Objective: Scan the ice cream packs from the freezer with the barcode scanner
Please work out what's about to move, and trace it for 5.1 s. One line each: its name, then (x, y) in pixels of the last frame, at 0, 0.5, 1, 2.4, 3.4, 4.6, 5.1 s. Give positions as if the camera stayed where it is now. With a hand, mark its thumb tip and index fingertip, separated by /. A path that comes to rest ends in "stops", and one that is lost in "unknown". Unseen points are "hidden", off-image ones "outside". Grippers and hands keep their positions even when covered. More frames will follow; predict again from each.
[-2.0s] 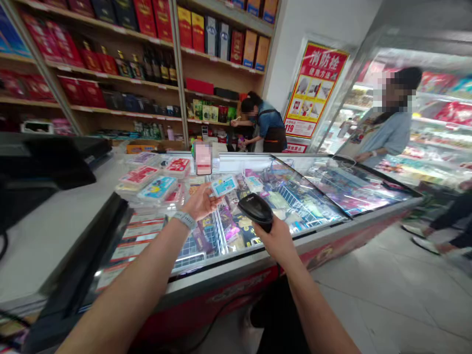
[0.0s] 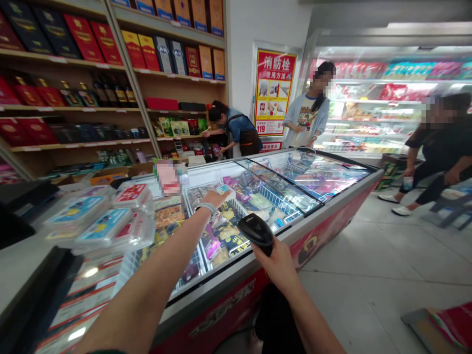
black barcode scanner: (256, 232) (262, 233) (237, 237) (196, 227) (200, 227) (214, 240) (256, 240)
clear pack with blue label: (223, 190) (210, 195) (195, 202) (164, 203) (164, 202) (136, 195) (126, 194)
right hand: (255, 244)/(256, 241) (260, 245)/(260, 240) (237, 251)/(239, 244) (196, 244)/(199, 238) (201, 243)/(205, 239) (216, 256)/(217, 252) (255, 252)/(255, 250)

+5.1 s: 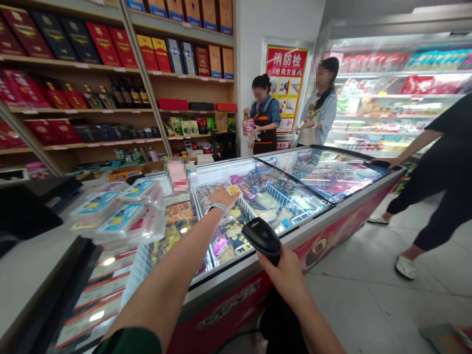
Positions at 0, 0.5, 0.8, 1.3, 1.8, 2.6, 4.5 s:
black barcode scanner: (263, 239) (269, 239) (254, 239) (228, 230) (212, 218) (214, 218) (196, 243)
clear pack with yellow label: (233, 191) (230, 189) (215, 200) (194, 198) (189, 195) (191, 195) (114, 218)
left hand: (240, 193)/(223, 189) (237, 196)/(225, 187) (215, 208)/(203, 190) (191, 210)/(182, 191) (186, 208)/(176, 190) (188, 209)/(177, 191) (191, 264)/(200, 244)
right hand: (261, 251)/(262, 249) (266, 248)/(267, 251) (252, 250)/(254, 250) (226, 243)/(229, 239) (210, 233)/(213, 225) (211, 233)/(215, 225) (204, 253)/(197, 248)

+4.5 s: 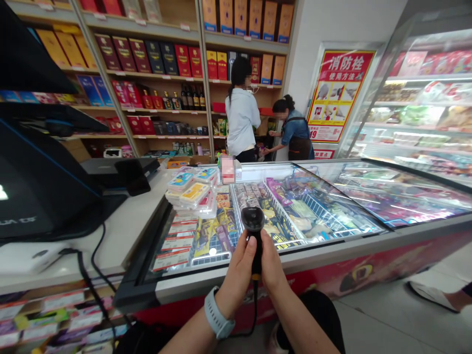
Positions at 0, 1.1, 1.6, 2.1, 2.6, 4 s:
black barcode scanner: (253, 224) (83, 202) (137, 205) (146, 209) (185, 200) (217, 208)
clear pack with yellow label: (195, 192) (195, 192) (194, 191) (194, 191) (230, 185) (248, 184)
left hand: (254, 238)/(255, 226) (106, 224)/(93, 219) (155, 218)/(147, 224) (161, 222)/(155, 226) (194, 213)/(188, 217) (219, 220)/(216, 214)
right hand: (260, 234)/(250, 230) (207, 201)/(209, 207) (196, 195)/(200, 207) (194, 197)/(197, 206) (239, 189)/(240, 192) (256, 188)/(257, 190)

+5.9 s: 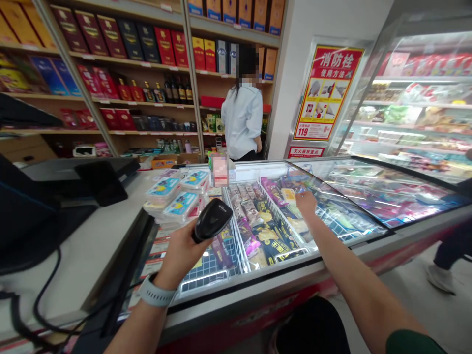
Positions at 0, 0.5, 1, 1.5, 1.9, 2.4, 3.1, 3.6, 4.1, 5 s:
black barcode scanner: (212, 219) (174, 226) (166, 230) (207, 223) (225, 214) (223, 213) (211, 218) (205, 218) (206, 227) (155, 248)
clear pack with blue label: (195, 179) (195, 179) (193, 179) (252, 180) (258, 189) (254, 193) (289, 193) (289, 192) (267, 184) (267, 184)
left hand: (212, 236)/(210, 226) (181, 241)/(178, 236) (174, 242)/(172, 239) (211, 237)/(206, 232) (234, 226)/(227, 233) (232, 226)/(226, 233) (223, 230)/(217, 231) (219, 232)/(212, 235) (215, 243)/(205, 236) (171, 259)/(163, 271)
right hand: (298, 194)/(297, 197) (210, 176)/(216, 179) (194, 188)/(194, 186) (261, 187)/(263, 187) (266, 198)/(268, 198) (262, 201)/(264, 199) (294, 193)/(292, 190) (286, 198)/(299, 193) (265, 193)/(273, 186) (205, 185)/(209, 176)

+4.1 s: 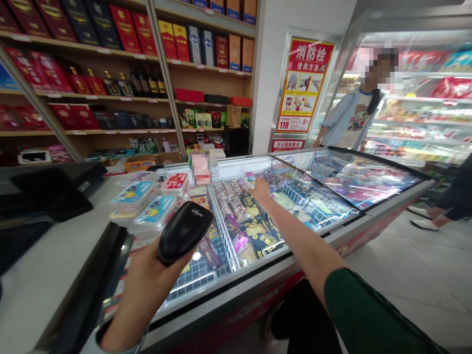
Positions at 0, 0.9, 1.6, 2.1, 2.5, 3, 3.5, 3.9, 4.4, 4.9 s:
black barcode scanner: (184, 232) (123, 265) (125, 269) (132, 265) (187, 245) (226, 230) (223, 230) (197, 246) (155, 263) (139, 260)
clear pack with red label: (175, 182) (175, 182) (179, 182) (213, 186) (235, 188) (242, 197) (240, 198) (251, 191) (252, 177) (251, 178)
left hand: (195, 249)/(185, 242) (143, 275)/(136, 288) (144, 283)/(137, 288) (153, 279)/(145, 285) (205, 261)/(195, 269) (241, 242)/(233, 251) (239, 241)/(230, 254) (211, 261)/(197, 260) (171, 279)/(159, 278) (157, 272)/(149, 278)
right hand: (249, 188)/(257, 180) (182, 186)/(187, 176) (168, 192)/(180, 180) unknown

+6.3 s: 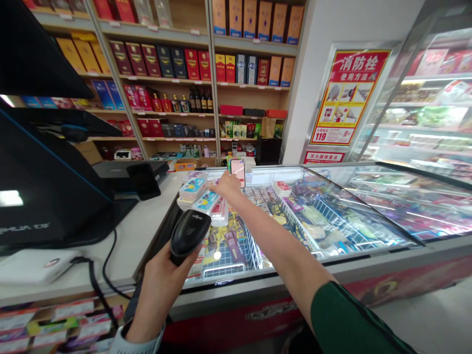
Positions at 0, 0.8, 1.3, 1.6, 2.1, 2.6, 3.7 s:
black barcode scanner: (190, 234) (232, 219) (248, 224) (247, 222) (247, 224) (240, 223) (210, 230)
clear pack with purple label: (219, 182) (266, 188) (274, 196) (273, 198) (275, 197) (280, 191) (287, 185)
left hand: (200, 246)/(191, 245) (239, 236)/(230, 227) (256, 239)/(244, 242) (255, 237)/(244, 239) (255, 237)/(244, 238) (249, 238)/(237, 234) (220, 243)/(211, 242)
right hand: (208, 188)/(223, 173) (276, 188)/(267, 189) (281, 196)/(274, 194) (279, 197)/(271, 195) (279, 196)/(271, 197) (282, 191)/(278, 190) unknown

